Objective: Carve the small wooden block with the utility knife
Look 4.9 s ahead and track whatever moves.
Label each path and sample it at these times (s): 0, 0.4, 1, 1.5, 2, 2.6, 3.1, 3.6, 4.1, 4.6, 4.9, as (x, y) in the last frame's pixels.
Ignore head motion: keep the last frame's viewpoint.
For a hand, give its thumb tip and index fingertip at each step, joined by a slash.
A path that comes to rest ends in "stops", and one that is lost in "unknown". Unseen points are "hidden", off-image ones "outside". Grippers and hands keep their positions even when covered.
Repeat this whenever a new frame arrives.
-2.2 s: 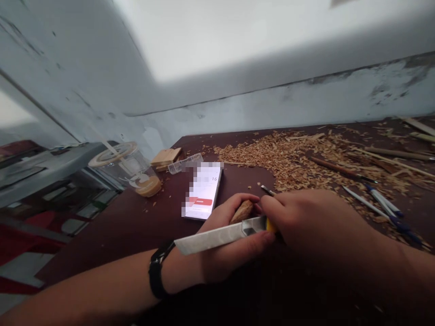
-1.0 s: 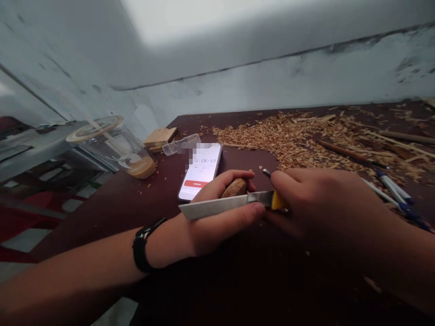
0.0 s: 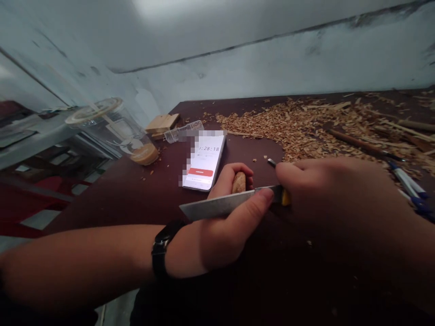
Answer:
yellow-handled utility knife: (256, 195) (252, 190) (262, 202) (264, 193) (262, 191) (266, 191) (270, 193) (269, 204) (273, 199) (273, 205) (273, 208)
small rounded wooden block: (239, 185) (237, 178) (250, 187) (248, 180) (244, 179) (245, 178) (250, 182) (251, 191) (249, 184) (244, 192) (245, 196)
left hand: (272, 186)/(257, 177) (271, 178)/(252, 174) (297, 219)/(279, 182) (291, 226)/(272, 172) (285, 201)/(262, 175) (293, 206)/(262, 176) (289, 207)/(271, 185) (284, 206)/(263, 187) (281, 199)/(263, 192) (278, 215)/(259, 181) (285, 220)/(254, 190)
right hand: (289, 188)/(299, 197) (295, 190)/(293, 202) (273, 200)/(270, 193) (263, 200)/(265, 192) (286, 185)/(284, 192) (294, 191)/(282, 199) (294, 186)/(291, 199) (300, 194)/(296, 206) (307, 203)/(297, 216) unknown

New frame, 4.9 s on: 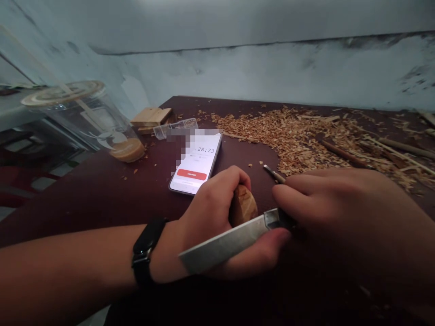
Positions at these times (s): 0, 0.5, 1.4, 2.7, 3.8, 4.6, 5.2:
yellow-handled utility knife: (271, 219) (270, 202) (277, 203) hidden (262, 234) (264, 225) (266, 202)
small rounded wooden block: (243, 206) (238, 193) (230, 186) (241, 209) (244, 216) (241, 209) (230, 191)
left hand: (286, 235)/(253, 200) (281, 226)/(246, 205) (274, 228)/(230, 203) (295, 242)/(252, 213) (291, 261)/(257, 200) (293, 256)/(252, 210) (275, 227)/(241, 195)
right hand: (298, 211)/(299, 224) (307, 207)/(306, 222) (307, 224)/(309, 235) unknown

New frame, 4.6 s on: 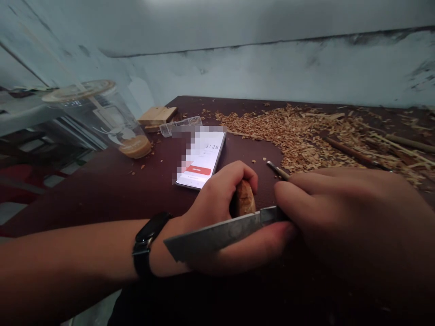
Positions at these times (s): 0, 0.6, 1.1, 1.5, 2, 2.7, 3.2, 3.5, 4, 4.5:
yellow-handled utility knife: (268, 216) (270, 195) (267, 217) (273, 192) (280, 169) (291, 154) (298, 146) (279, 150) (276, 155) (276, 157)
small rounded wooden block: (245, 199) (235, 183) (244, 203) (237, 183) (245, 177) (245, 192) (240, 180) (246, 179) (238, 170) (244, 183)
left hand: (296, 242)/(256, 199) (278, 216)/(245, 187) (294, 245)/(255, 203) (288, 220)/(245, 193) (266, 197)/(253, 178) (282, 226)/(273, 168) (275, 222)/(249, 164) (270, 207)/(255, 164) (258, 200)/(233, 148) (257, 170)/(237, 158)
right hand: (303, 207)/(304, 227) (296, 208)/(306, 222) (300, 212)/(303, 229) (291, 202)/(302, 211) (264, 184)/(280, 197) (264, 173)/(275, 183) (272, 162)/(283, 175) (266, 171)/(261, 181) (270, 170)/(262, 182) (268, 177)/(252, 170)

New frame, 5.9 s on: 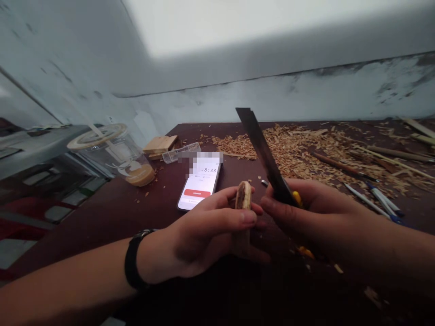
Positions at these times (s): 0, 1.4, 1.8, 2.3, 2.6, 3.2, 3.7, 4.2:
yellow-handled utility knife: (279, 186) (256, 211) (254, 208) (259, 221) (261, 212) (259, 227) (263, 207) (260, 223)
small rounded wooden block: (243, 206) (248, 198) (246, 194) (245, 206) (241, 198) (248, 209) (239, 197) (243, 207)
left hand: (260, 216)/(270, 204) (292, 222)/(270, 192) (284, 219)/(263, 184) (284, 229)/(258, 194) (284, 221)/(251, 193) (289, 249)/(268, 201) (284, 227)/(255, 197) (291, 237)/(261, 200)
right hand: (259, 209)/(249, 218) (285, 210)/(281, 215) (272, 218)/(279, 218) (287, 210)/(287, 221) (295, 210)/(295, 224) (284, 217)/(284, 227) (290, 214)/(293, 227) (289, 217)/(291, 229)

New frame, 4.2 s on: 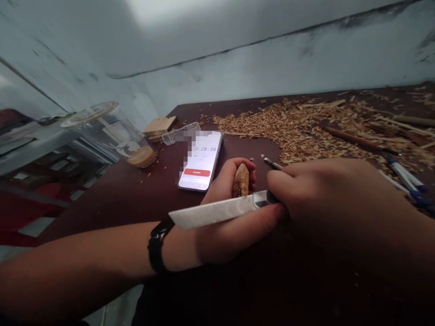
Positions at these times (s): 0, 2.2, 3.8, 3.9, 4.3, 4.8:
yellow-handled utility knife: (259, 199) (268, 195) (279, 191) (279, 193) (268, 195) (265, 201)
left hand: (290, 211)/(260, 175) (294, 205)/(256, 178) (300, 207)/(252, 183) (297, 210)/(254, 183) (289, 209)/(257, 184) (291, 226)/(270, 168)
right hand: (290, 193)/(292, 204) (300, 202)/(297, 211) (296, 211)/(309, 218) (300, 208)/(303, 215) (297, 200)/(293, 207) (287, 200)/(281, 206)

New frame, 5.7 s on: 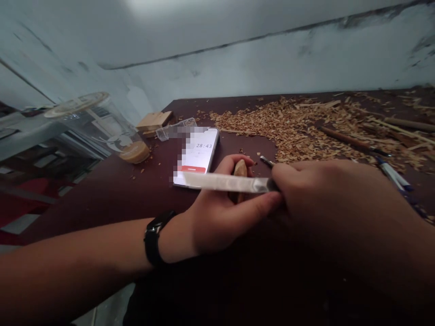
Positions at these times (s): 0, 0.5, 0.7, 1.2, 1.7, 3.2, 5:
yellow-handled utility knife: (260, 185) (260, 187) (261, 169) (259, 185) (260, 175) (256, 182) (267, 195)
small rounded wooden block: (240, 173) (241, 173) (240, 183) (240, 172) (240, 183) (242, 171) (241, 182)
left hand: (286, 202)/(258, 168) (288, 194)/(261, 168) (283, 184)/(264, 170) (287, 192)/(257, 167) (284, 187)/(260, 168) (285, 191)/(258, 173) (282, 215)/(251, 183)
right hand: (283, 192)/(291, 203) (291, 185)/(290, 192) (286, 179)/(288, 185) (290, 185)/(287, 194) (290, 187)/(291, 195) (290, 185)/(287, 197) (293, 197)/(286, 204)

